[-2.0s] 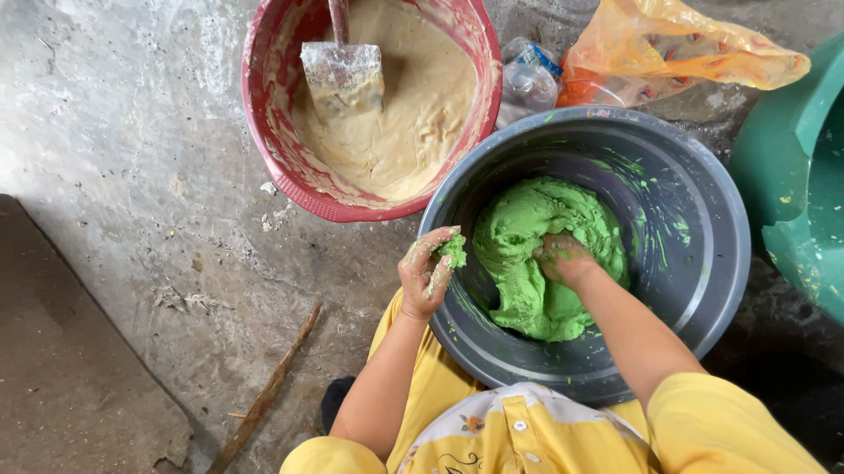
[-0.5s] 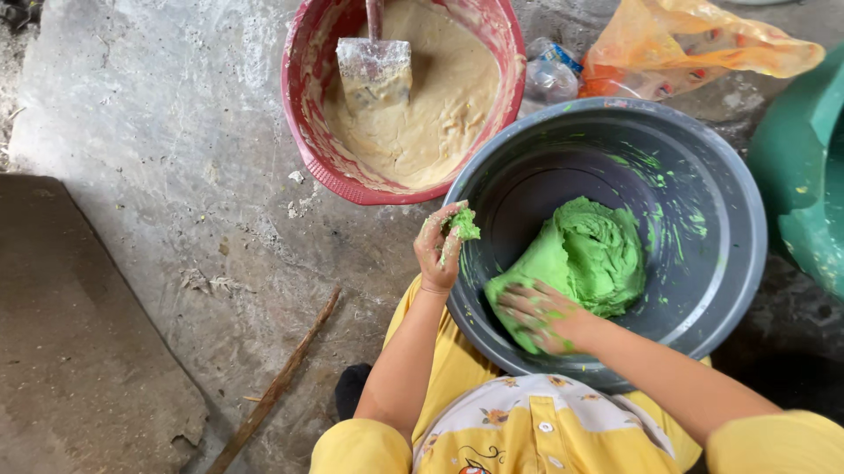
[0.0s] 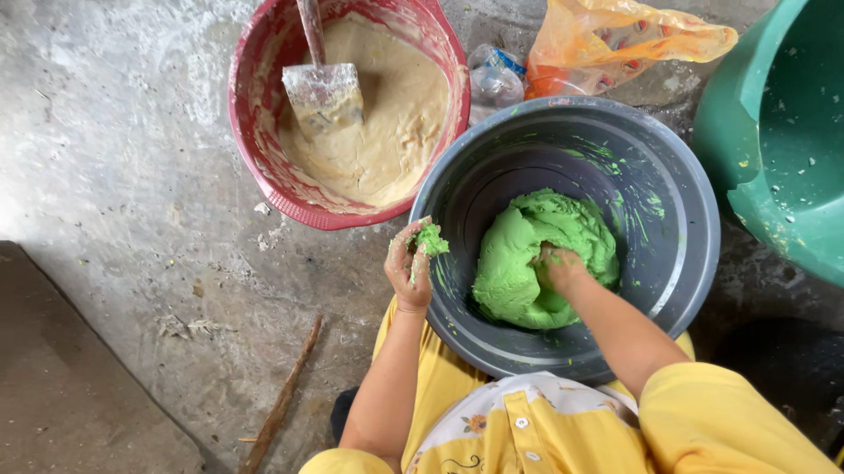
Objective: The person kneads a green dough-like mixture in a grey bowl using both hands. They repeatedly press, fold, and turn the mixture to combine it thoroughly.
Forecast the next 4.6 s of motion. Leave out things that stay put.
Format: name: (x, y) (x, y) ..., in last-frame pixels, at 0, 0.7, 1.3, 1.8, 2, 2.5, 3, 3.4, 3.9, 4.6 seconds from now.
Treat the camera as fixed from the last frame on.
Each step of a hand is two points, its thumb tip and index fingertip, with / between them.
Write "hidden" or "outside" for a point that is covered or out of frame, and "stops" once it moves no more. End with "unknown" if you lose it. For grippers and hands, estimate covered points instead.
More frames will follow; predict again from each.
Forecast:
left hand: (422, 246)/(419, 225) (511, 180)/(493, 161) (523, 223)/(500, 187) (510, 320)/(518, 301) (510, 278)/(518, 259) (512, 212)/(516, 207) (541, 187)/(504, 152) (524, 186)/(502, 161) (521, 331)/(526, 316) (525, 288)/(511, 252)
right hand: (539, 265)/(537, 260) (622, 248)/(604, 241) (550, 189)/(552, 167) (547, 311)/(547, 298) (539, 250)/(544, 241) (537, 212)/(545, 205) (597, 207)/(594, 208) (532, 185)/(551, 164) (545, 318)/(549, 296) (545, 281)/(565, 239)

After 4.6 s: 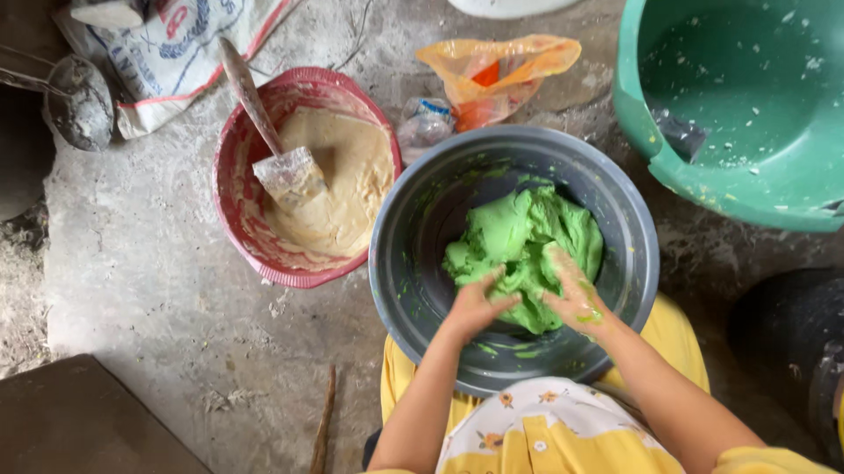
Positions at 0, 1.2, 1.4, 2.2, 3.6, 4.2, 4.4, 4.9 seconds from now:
green dough: (525, 253) (520, 278) (520, 265) (527, 271) (525, 262) (525, 278) (531, 275) (543, 266)
left hand: (516, 300)/(499, 268) (435, 316)/(437, 296) (441, 304)/(445, 287) (401, 305)/(409, 280) (401, 290)/(411, 268) (388, 314)/(405, 291) (387, 308)/(400, 288) (396, 275)/(406, 252)
right hand: (538, 288)/(548, 243) (522, 303)/(503, 296) (517, 269)/(502, 255) (554, 173)/(552, 175) (514, 260)/(492, 239) (466, 203)/(468, 197) (439, 255)/(440, 248) (554, 348)/(524, 322)

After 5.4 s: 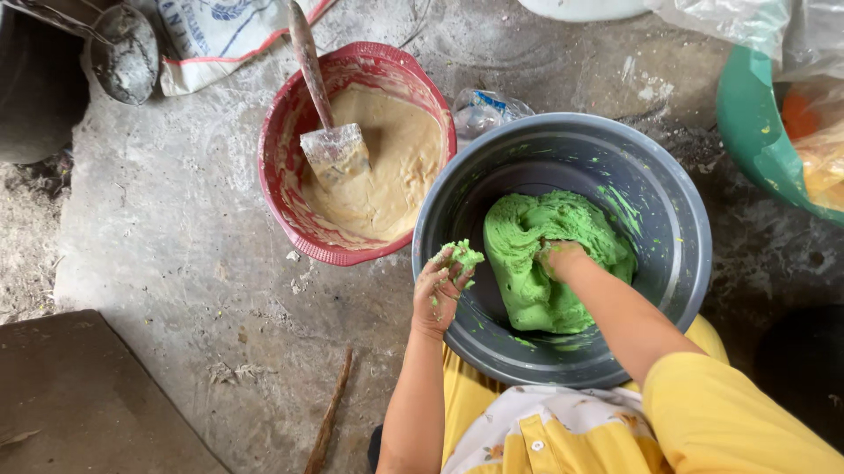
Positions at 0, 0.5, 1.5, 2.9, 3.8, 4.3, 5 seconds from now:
green dough: (554, 261) (559, 258) (556, 288) (546, 298) (542, 291) (542, 293) (531, 293)
left hand: (443, 271)/(450, 248) (484, 207)/(474, 198) (540, 326)/(543, 311) (520, 356)/(526, 339) (479, 320)/(471, 294) (475, 328)/(472, 303) (453, 341)/(454, 317)
right hand: (553, 264)/(550, 260) (627, 253)/(613, 252) (563, 340)/(564, 340) (548, 341)/(532, 331) (508, 292)/(502, 254) (503, 300)/(508, 297) (540, 289)/(546, 252)

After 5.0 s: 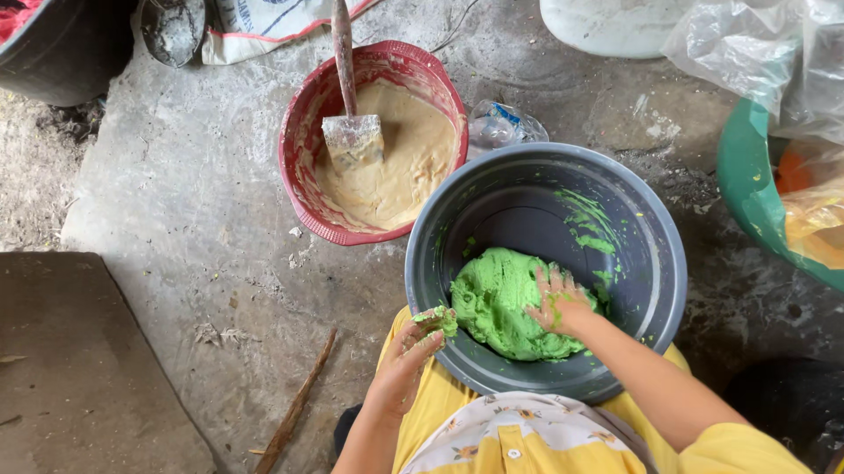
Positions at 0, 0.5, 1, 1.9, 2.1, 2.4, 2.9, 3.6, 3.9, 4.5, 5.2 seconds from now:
left hand: (436, 336)/(441, 314) (422, 345)/(425, 325) (432, 335)/(438, 312) (404, 347)/(406, 327) (401, 350)/(404, 329) (418, 348)/(423, 324) (391, 369)/(394, 344) (391, 371)/(394, 343) (404, 367)/(407, 339) (387, 303)/(433, 267) (437, 249)/(486, 219)
right hand: (529, 306)/(541, 272) (577, 250)/(581, 248) (524, 316)/(532, 282) (459, 261)/(461, 251) (462, 315)/(456, 299) (523, 357)/(506, 333) (499, 270)/(501, 249) (512, 256)/(508, 269) (577, 244)/(568, 253) (511, 270)/(506, 248) (516, 274)/(517, 267)

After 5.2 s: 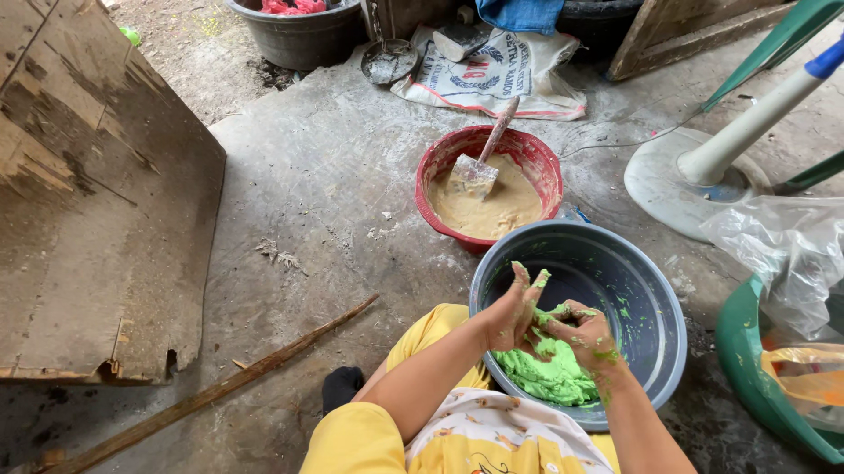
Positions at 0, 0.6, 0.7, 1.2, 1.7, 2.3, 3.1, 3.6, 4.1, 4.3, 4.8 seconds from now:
green dough: (547, 361) (541, 353) (541, 356) (541, 356) (541, 356) (531, 367) (541, 360) stops
left hand: (517, 265)/(546, 276) (447, 243)/(497, 241) (456, 253)/(506, 252) (529, 276)/(526, 256) (450, 251)/(458, 241) (436, 263)/(453, 255) (496, 279)/(518, 275) (453, 238)/(489, 235) (501, 267)/(558, 320) (465, 249)/(517, 284) (532, 377)/(540, 349)
right hand: (548, 328)/(549, 324) (520, 362)/(518, 342) (519, 351)/(514, 329) (527, 315)/(526, 311) (541, 342)/(554, 321) (539, 374)/(536, 338) (536, 330)/(519, 337) (541, 339)/(543, 328) (533, 313)/(527, 304) (552, 318)/(550, 312) (580, 286)/(582, 276)

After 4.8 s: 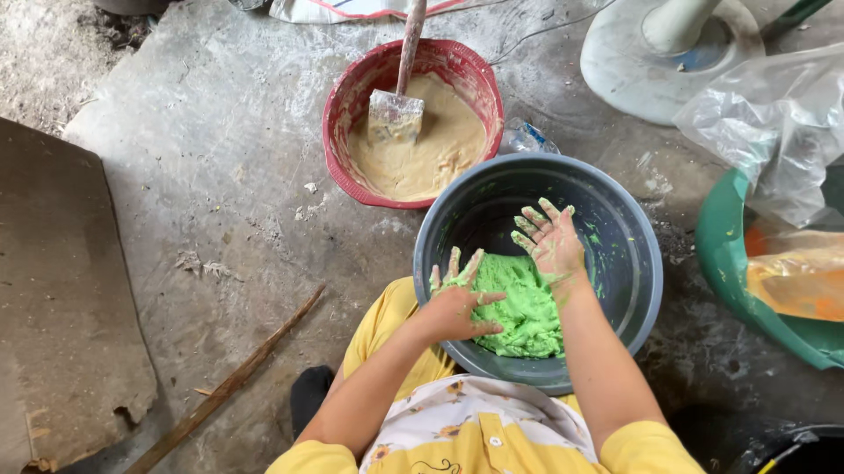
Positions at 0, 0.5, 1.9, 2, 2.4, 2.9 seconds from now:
left hand: (500, 336)/(506, 300) (494, 327)/(511, 304) (457, 245)/(478, 224) (457, 251)/(472, 221) (391, 252)/(424, 220) (355, 269)/(394, 241)
right hand: (542, 213)/(544, 198) (529, 248)/(509, 248) (478, 282)/(467, 270) (477, 284)/(472, 269) (502, 290)/(503, 278) (550, 283)/(563, 290)

